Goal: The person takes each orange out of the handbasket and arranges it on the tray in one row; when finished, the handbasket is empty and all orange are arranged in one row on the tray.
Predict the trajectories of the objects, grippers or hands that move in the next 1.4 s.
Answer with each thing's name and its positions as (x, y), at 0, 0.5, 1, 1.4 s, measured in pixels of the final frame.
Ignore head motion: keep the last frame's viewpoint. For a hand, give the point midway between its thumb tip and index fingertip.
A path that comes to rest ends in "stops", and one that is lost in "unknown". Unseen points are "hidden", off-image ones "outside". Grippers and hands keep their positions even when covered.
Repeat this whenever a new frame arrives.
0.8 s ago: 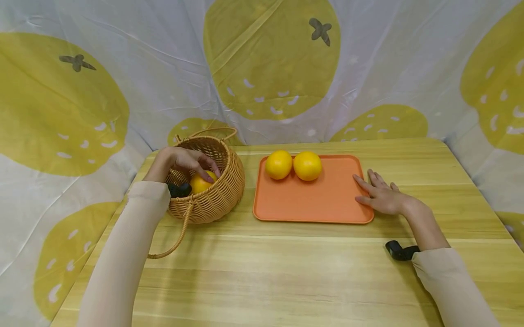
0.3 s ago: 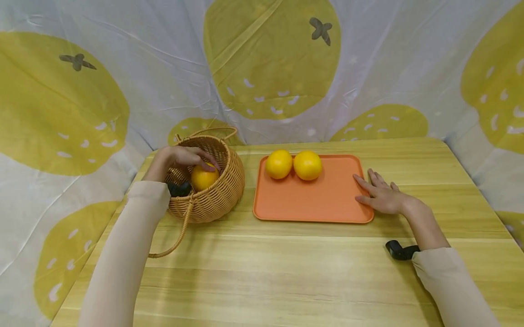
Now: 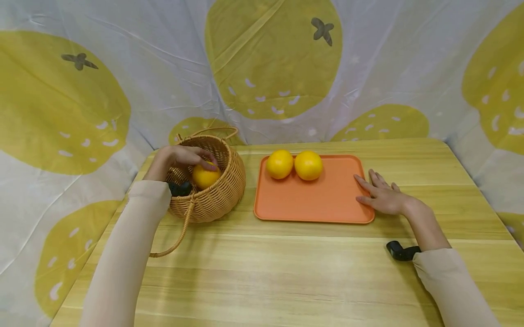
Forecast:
orange: (206, 176) (203, 178) (205, 164) (196, 145)
left hand: (210, 169) (208, 174) (207, 159) (198, 139)

